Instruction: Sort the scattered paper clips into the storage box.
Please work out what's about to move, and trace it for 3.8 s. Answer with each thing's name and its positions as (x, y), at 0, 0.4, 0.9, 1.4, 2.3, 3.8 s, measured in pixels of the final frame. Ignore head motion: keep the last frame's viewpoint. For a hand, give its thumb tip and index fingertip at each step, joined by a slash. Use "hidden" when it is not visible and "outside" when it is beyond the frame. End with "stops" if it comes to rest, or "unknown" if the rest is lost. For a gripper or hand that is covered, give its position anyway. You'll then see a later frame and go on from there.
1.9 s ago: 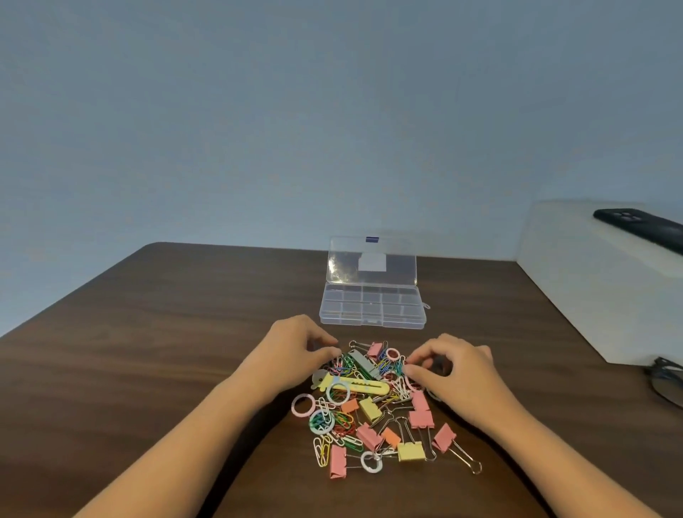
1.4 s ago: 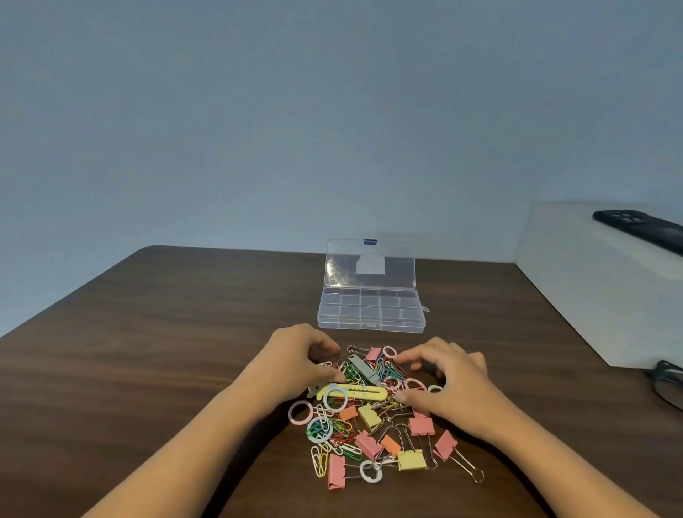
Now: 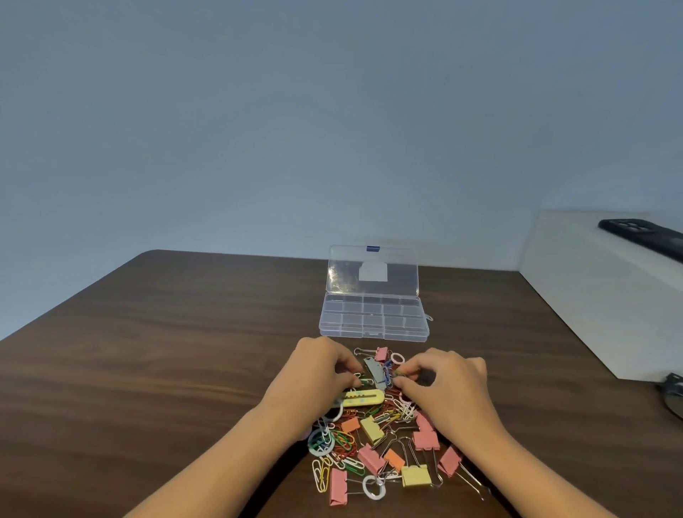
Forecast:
small bunch of colored paper clips: (356, 378) (352, 370) (347, 344) (357, 294) (348, 308) (348, 319)
few green and yellow paper clips: (393, 375) (405, 357) (407, 345) (366, 293) (362, 309) (371, 320)
left hand: (362, 374)/(366, 368) (355, 364)/(361, 365) (347, 339)/(354, 339) (354, 295)/(358, 292) (347, 300)/(355, 295) (353, 368)/(372, 357)
right hand: (389, 368)/(393, 374) (404, 359)/(400, 357) (406, 348)/(401, 347) (364, 286)/(366, 294) (367, 293)/(361, 299) (406, 355)/(394, 347)

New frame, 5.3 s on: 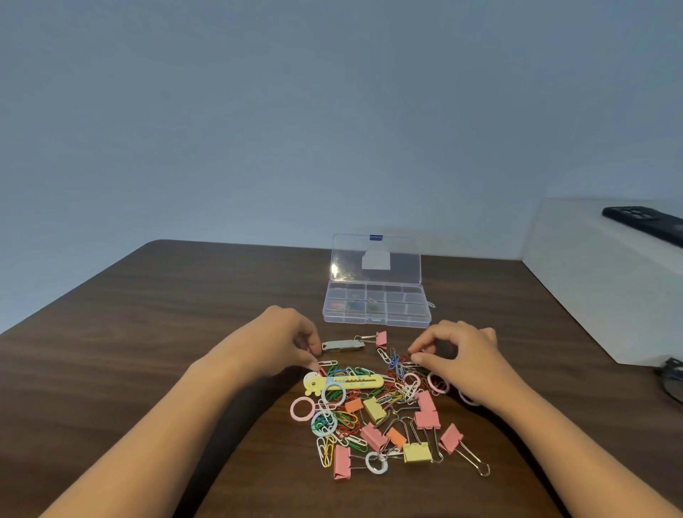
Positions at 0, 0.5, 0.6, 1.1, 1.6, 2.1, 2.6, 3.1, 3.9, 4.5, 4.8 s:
small pink ring: (412, 380) (407, 375) (401, 375) (399, 370) (426, 364) (418, 363) stops
left hand: (322, 365)/(323, 354) (344, 371)/(346, 366) (356, 371)/(357, 370) (378, 380)/(368, 378) (385, 366)/(366, 353) (379, 373)/(376, 363) (362, 349)/(392, 343) (362, 354)/(387, 345) (379, 375)/(380, 345) (377, 376)/(380, 349) (379, 369)/(381, 351)
right hand: (408, 347)/(409, 350) (398, 371)/(399, 359) (393, 365)/(395, 363) (388, 369)/(398, 366) (425, 361)/(419, 356) (398, 373)/(396, 355) (411, 347)/(386, 342) (395, 355)/(395, 354) (378, 364)/(385, 344) (387, 380)/(383, 346) (381, 369)/(379, 352)

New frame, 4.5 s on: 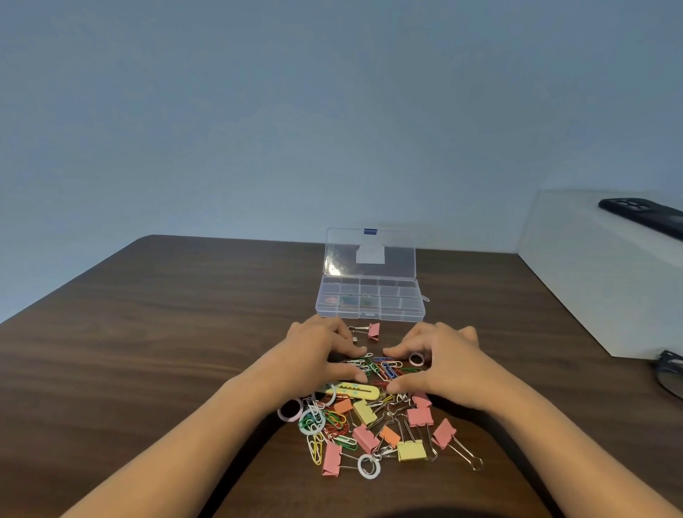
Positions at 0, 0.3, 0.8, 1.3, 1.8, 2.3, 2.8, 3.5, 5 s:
bunch of green, blue and white paper clips: (365, 366) (366, 362) (355, 359) (354, 346) (346, 294) (347, 278) (344, 287) (338, 295) (338, 295)
bunch of red, pink and white paper clips: (390, 367) (382, 365) (379, 360) (384, 341) (384, 296) (362, 278) (355, 290) hidden hidden
white paper clip: hidden hidden hidden hidden hidden hidden hidden (446, 329) (439, 345)
left hand: (369, 371)/(373, 344) (372, 364)/(374, 346) (361, 358)/(363, 350) (356, 343)/(360, 338) (344, 294)/(346, 292) (350, 279)/(349, 278) (348, 287)/(350, 283) (406, 320)/(418, 315) (392, 336)/(395, 336)
right hand: (379, 375)/(376, 341) (373, 364)/(372, 347) (370, 353)/(371, 346) (380, 340)/(378, 337) (382, 296)/(380, 295) (357, 264)/(358, 270) (355, 275)/(355, 274) (437, 303)/(440, 310) (439, 338)/(439, 335)

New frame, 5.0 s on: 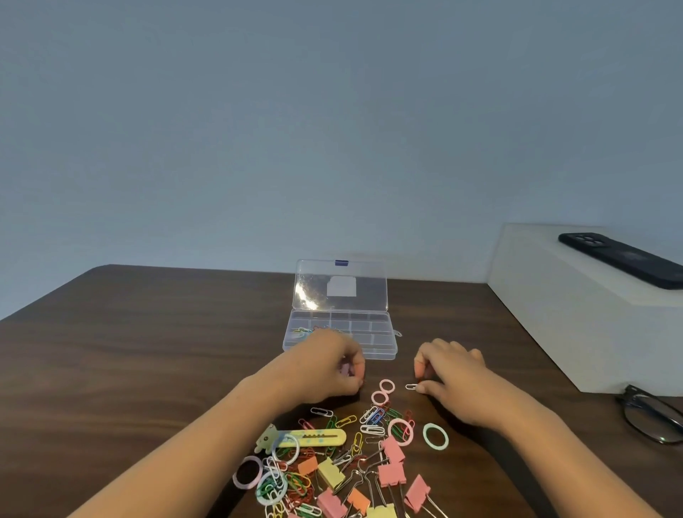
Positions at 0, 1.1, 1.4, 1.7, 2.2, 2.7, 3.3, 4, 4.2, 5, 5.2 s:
yellow giraffe box cutter: (304, 438) (304, 438) (304, 438) (304, 438) (304, 438) (318, 439) (310, 396) hidden hidden hidden hidden
large pink ring: (400, 431) (400, 431) (400, 431) (400, 431) (400, 431) (401, 439) (423, 395) (431, 403) stops
white paper clip: (412, 387) (397, 366) (340, 316) (337, 335) hidden hidden hidden hidden hidden hidden hidden
left hand: (363, 378)/(366, 379) (331, 334)/(332, 334) (316, 311)/(319, 312) (314, 315)/(319, 314) (325, 388)/(330, 385) (324, 446)/(332, 424) (311, 394)/(310, 391) (333, 414)/(343, 408) (339, 423)/(341, 420) (348, 423)/(352, 414) (348, 401)/(368, 386)
right hand: (411, 378)/(412, 375) (403, 365)/(398, 364) (347, 316)/(341, 315) (344, 320)/(338, 319) (374, 386)/(367, 384) (389, 436)/(384, 423) (419, 382)/(416, 385) (403, 425)/(408, 417) (386, 419)/(397, 421) (379, 407)/(380, 404) (379, 404)/(370, 388)

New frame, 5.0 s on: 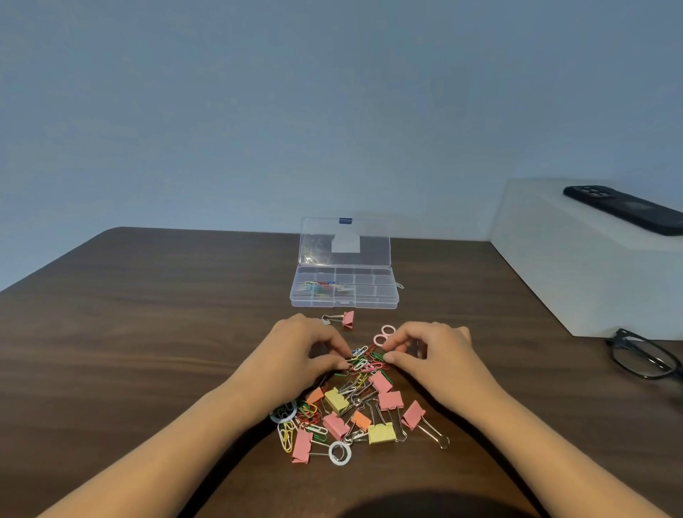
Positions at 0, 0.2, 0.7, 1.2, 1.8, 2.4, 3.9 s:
bunch of mostly white paper clips: (357, 356) (357, 358) (357, 358) (357, 358) (357, 357) (355, 359) (327, 282)
bunch of pink and green paper clips: (376, 359) (373, 362) (373, 362) (373, 362) (370, 357) (368, 358) (365, 280)
left hand: (351, 358)/(355, 351) (350, 339)/(369, 328) (356, 354)/(368, 337) (361, 369)/(361, 332) (362, 357)/(364, 344) (359, 351)/(362, 348) (325, 279)/(325, 282)
right hand: (379, 345)/(381, 343) (379, 342)/(371, 329) (368, 365)/(365, 328) (366, 368)/(360, 324) (358, 364)/(358, 347) (361, 358)/(364, 356) (360, 280)/(360, 279)

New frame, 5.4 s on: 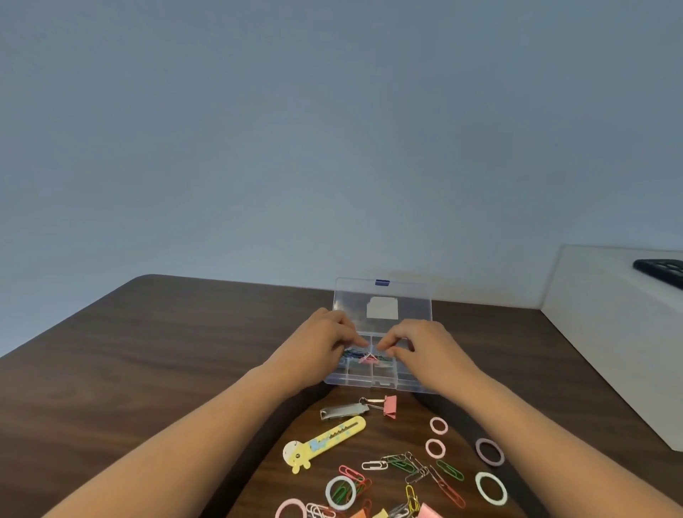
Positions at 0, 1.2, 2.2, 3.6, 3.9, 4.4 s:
few pink and white paper clips: (375, 465) (385, 481) (406, 466) (399, 466) (395, 462) (372, 362)
few green and red paper clips: (448, 480) (441, 472) (420, 454) (415, 468) (414, 462) (398, 370)
left hand: (351, 340)/(371, 338) (388, 472)/(385, 472) (412, 465)/(418, 444) (405, 452)/(406, 450) (401, 451)/(399, 448) (367, 356)/(370, 360)
right hand: (384, 346)/(373, 346) (436, 457)/(448, 459) (422, 437)/(415, 434) (407, 448)/(409, 449) (409, 445)/(409, 449) (394, 370)/(393, 369)

